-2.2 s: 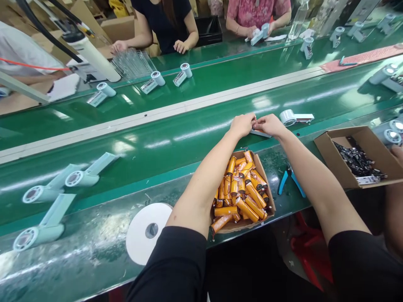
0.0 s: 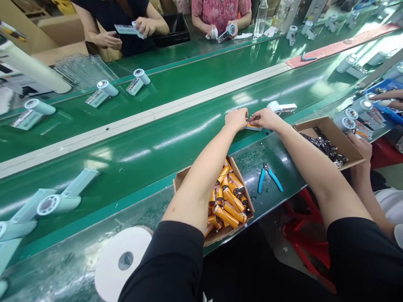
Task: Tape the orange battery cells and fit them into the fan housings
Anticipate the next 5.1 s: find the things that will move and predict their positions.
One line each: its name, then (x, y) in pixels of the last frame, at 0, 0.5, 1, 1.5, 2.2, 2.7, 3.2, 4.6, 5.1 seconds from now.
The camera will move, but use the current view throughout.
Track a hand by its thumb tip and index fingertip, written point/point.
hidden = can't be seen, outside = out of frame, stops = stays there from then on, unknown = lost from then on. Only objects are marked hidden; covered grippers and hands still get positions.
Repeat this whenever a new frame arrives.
white tape roll: (125, 262) (125, 262) (135, 246) (127, 236) (146, 228) (156, 229) (157, 229) hidden (132, 243)
orange battery cell: (254, 126) (260, 129) (256, 145) stops
light blue fan housing: (249, 125) (253, 126) (244, 143) stops
orange battery cell: hidden hidden hidden hidden hidden (190, 182) (193, 179) (245, 187) (259, 200)
left hand: (245, 123)/(247, 118) (249, 128)/(249, 113) (137, 280)/(139, 256) (147, 271)/(132, 261) (163, 258)/(140, 244) (158, 260)/(154, 247) (154, 260)/(157, 247) unknown
right hand: (250, 125)/(249, 122) (254, 126)/(262, 125) unknown

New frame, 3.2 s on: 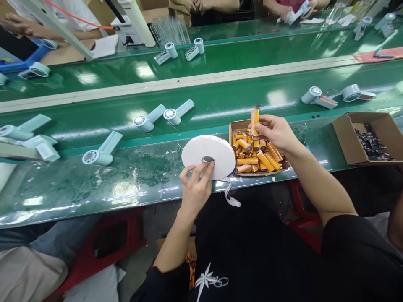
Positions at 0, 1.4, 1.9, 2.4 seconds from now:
white tape roll: (208, 158) hidden (183, 166) (182, 167)
orange battery cell: (254, 122) (312, 121) (303, 152) hidden
light blue fan housing: (178, 112) (178, 112) (178, 112) (219, 106)
right hand: (249, 127)/(245, 122) (302, 125)/(300, 121) (301, 152)/(313, 145) unknown

